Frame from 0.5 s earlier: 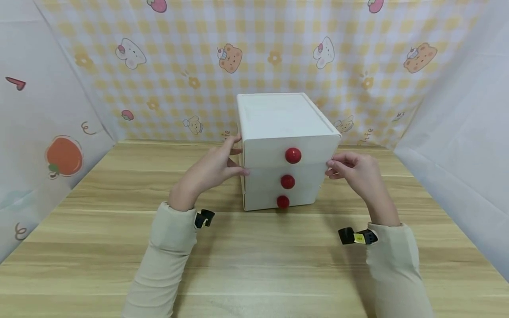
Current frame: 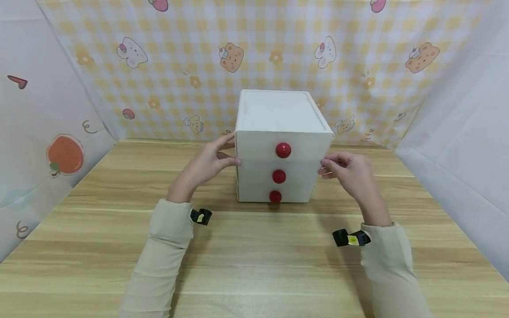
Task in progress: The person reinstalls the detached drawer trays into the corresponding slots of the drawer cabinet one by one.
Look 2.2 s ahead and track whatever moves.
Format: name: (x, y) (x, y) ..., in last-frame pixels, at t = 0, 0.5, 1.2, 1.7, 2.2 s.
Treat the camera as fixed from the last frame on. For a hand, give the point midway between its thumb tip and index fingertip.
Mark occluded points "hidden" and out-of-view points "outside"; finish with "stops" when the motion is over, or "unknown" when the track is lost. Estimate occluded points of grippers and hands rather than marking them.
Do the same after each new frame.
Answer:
white three-drawer cabinet with red knobs: (280, 146) (279, 143) (279, 137) (278, 135) (277, 134)
right hand: (319, 162) (317, 159) (316, 154) (312, 153) (311, 154)

